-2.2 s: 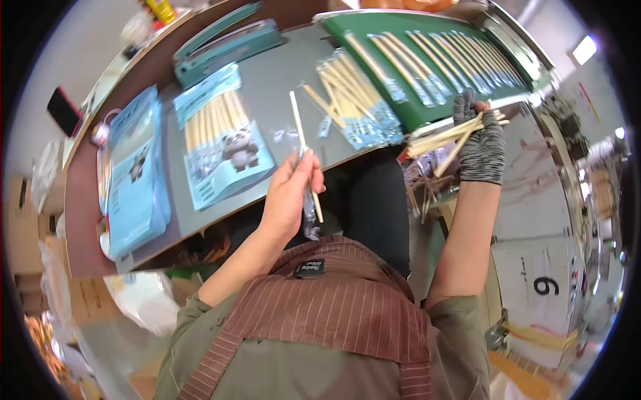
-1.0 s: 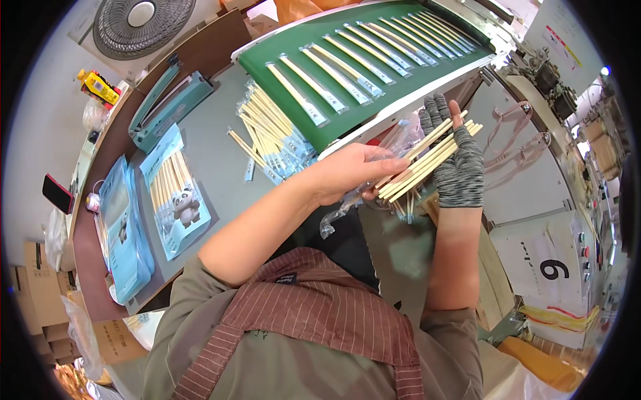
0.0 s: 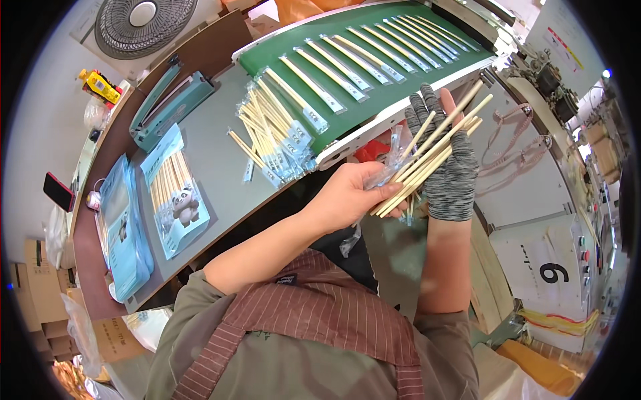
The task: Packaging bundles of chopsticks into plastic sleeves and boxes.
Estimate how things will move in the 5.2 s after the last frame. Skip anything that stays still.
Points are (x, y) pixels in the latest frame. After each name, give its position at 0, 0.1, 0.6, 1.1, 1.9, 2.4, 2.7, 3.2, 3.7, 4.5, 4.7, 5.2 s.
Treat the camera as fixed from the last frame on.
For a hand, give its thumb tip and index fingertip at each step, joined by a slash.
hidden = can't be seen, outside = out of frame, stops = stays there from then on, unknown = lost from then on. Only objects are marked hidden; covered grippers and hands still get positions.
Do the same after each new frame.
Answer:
bare chopstick with torn clear wrapper: (389, 170) (387, 169) (377, 176) (354, 168) (347, 162) (294, 146) (204, 42) hidden hidden hidden hidden hidden
bunch of bare bamboo chopsticks: (431, 160) (429, 159) (419, 157) (398, 144) (396, 140) (346, 105) (239, 17) hidden hidden hidden hidden hidden
bundle of wrapped chopsticks: (271, 135) (271, 135) (271, 135) (271, 135) (271, 135) (271, 135) (271, 135) (271, 135) (271, 135) (277, 129) (279, 126) (213, 158)
left hand: (400, 183)/(407, 182) (397, 184)/(403, 184) (386, 195)/(390, 199) (365, 185)/(362, 196) (351, 182)/(353, 189) (302, 159)/(305, 142) (212, 59)/(225, 67) outside (278, 22)/(251, 3) (290, 104)/(250, 99) (298, 110)/(257, 95) (220, 147)/(190, 138)
right hand: (461, 115)/(442, 94) (469, 116)/(442, 94) (457, 115)/(436, 97) (510, 125)/(490, 107) (527, 99)/(516, 96) (605, 162)/(599, 159) (591, 191)/(597, 187) (577, 211)/(592, 204) (390, 85)/(389, 58) (321, 158)/(340, 155) (319, 162)/(338, 162) (271, 151)/(265, 141)

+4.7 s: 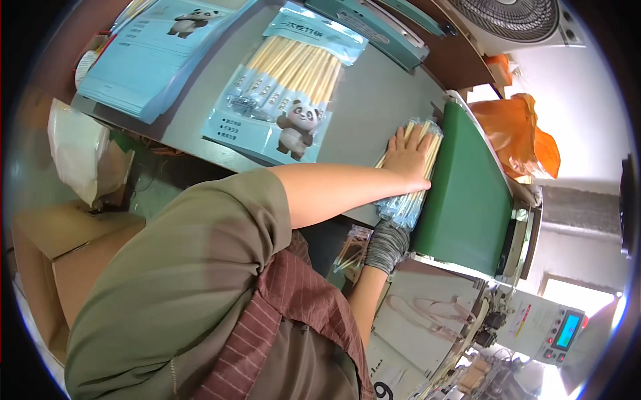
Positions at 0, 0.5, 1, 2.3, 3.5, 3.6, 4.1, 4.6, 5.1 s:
bundle of wrapped chopsticks: (410, 173) (355, 115) (395, 109) (271, 204) (274, 225) (288, 239) (361, 274) (312, 210) (298, 203)
blue panda plastic bag: (170, 35) (170, 35) (170, 35) (170, 35) (175, 30) (187, 35) (289, 101) (295, 57) (285, 92)
blue panda plastic bag: hidden hidden hidden hidden hidden hidden (251, 33) (257, 45) (257, 45)
left hand: (427, 182)/(426, 132) (364, 113)/(356, 64) (418, 125)/(407, 56) (119, 98)/(148, 64) (150, 47)/(131, 51) (148, 54)/(142, 47) (298, 115)/(308, 103) (316, 111)/(322, 109) (262, 163)/(276, 136)
right hand: (387, 216)/(390, 226) (385, 177)/(390, 163) (415, 91)/(416, 86) (341, 137)/(324, 132) (348, 161)/(328, 152) (359, 181)/(340, 169) (372, 204)/(354, 188) (329, 135)/(316, 126) (278, 219)/(305, 189)

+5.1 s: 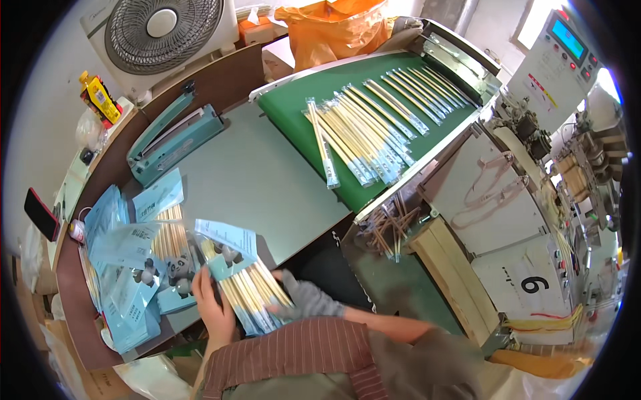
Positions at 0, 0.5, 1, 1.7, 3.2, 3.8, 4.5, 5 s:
bundle of wrapped chopsticks: (248, 290) (254, 284) (235, 277) (141, 200) (248, 258) (146, 302) outside outside
filled blue panda chopstick bag: (170, 240) (170, 240) (170, 240) (170, 240) (223, 284) (144, 312) outside outside
blue panda plastic bag: (185, 245) (237, 264) (226, 249) (141, 198) (249, 258) (150, 278) outside outside
left hand: (220, 288)/(207, 269) (236, 317)/(233, 309) (212, 317)/(202, 307) (98, 251)/(101, 233) (221, 270)/(193, 270) (146, 381)/(150, 318) outside outside
right hand: (262, 305)/(264, 269) (300, 295)/(294, 279) (274, 305)/(275, 289) (181, 247)/(187, 230) (259, 251)/(264, 234) (196, 281)/(192, 260) (146, 390)/(138, 366) (173, 344)/(169, 333)

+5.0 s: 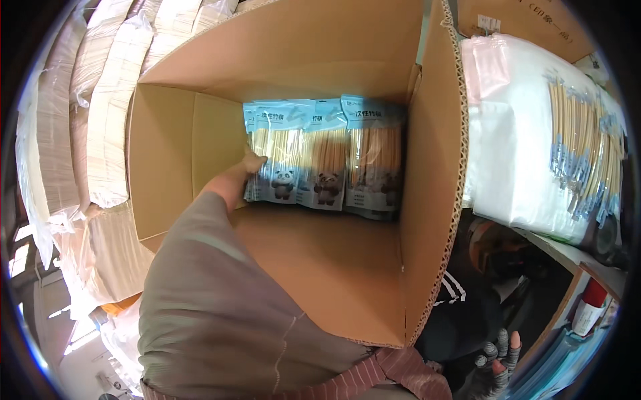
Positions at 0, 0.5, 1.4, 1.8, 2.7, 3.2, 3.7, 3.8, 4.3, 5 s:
left hand: (269, 154)/(258, 139) outside outside outside outside outside outside/(514, 399) outside/(516, 397) outside/(516, 399) outside/(515, 397)
right hand: (496, 364)/(512, 335) outside/(414, 395) outside outside outside outside outside outside outside outside

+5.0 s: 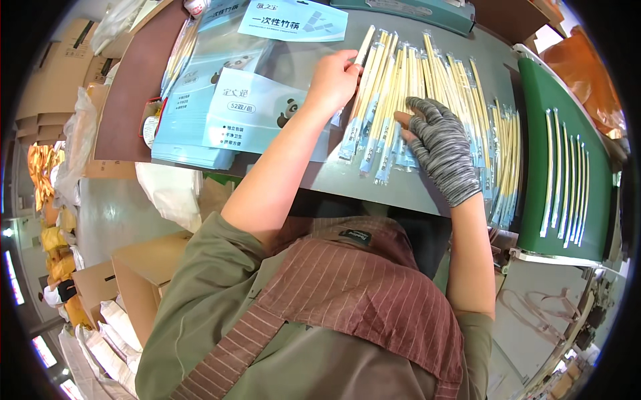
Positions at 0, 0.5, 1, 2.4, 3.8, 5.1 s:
bundle of wrapped chopsticks: (416, 105) (420, 103) (431, 106) (418, 111) (411, 111) (413, 99)
left hand: (357, 65)/(357, 57) (370, 81)/(359, 52) (371, 84)/(364, 46) (394, 96)/(396, 74) (168, 66)/(164, 70) (378, 71)/(375, 57)
right hand: (413, 132)/(408, 112) (410, 132)/(406, 118) (454, 146)/(457, 130) (483, 135)/(495, 120) (497, 116)/(502, 107) (448, 78)/(481, 65)

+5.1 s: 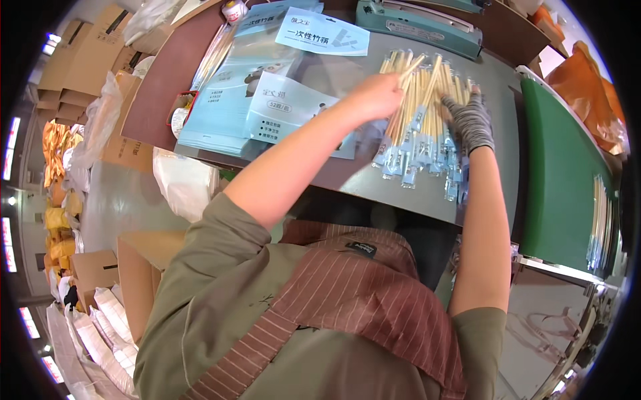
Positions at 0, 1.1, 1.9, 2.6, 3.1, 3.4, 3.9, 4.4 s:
blue panda plastic bag: (311, 80) (311, 80) (325, 81) (360, 102) (368, 83) (371, 81) (391, 137) (395, 178)
bundle of wrapped chopsticks: (426, 118) (481, 118) (418, 240) (377, 164) (391, 208) (392, 218) (383, 191) (399, 192)
left hand: (395, 89)/(394, 77) (477, 166)/(480, 81) (315, 149)/(314, 142) (411, 154)/(406, 146) (376, 141)/(381, 133) (396, 138)/(404, 122) (352, 204)/(354, 165) (327, 213)/(353, 200)
right hand: (458, 100)/(489, 87) (468, 135)/(496, 86) (459, 177)/(442, 178) (398, 142)/(370, 134) (408, 146)/(394, 147) (405, 147)/(397, 143) (408, 220)/(438, 189) (451, 242)/(452, 216)

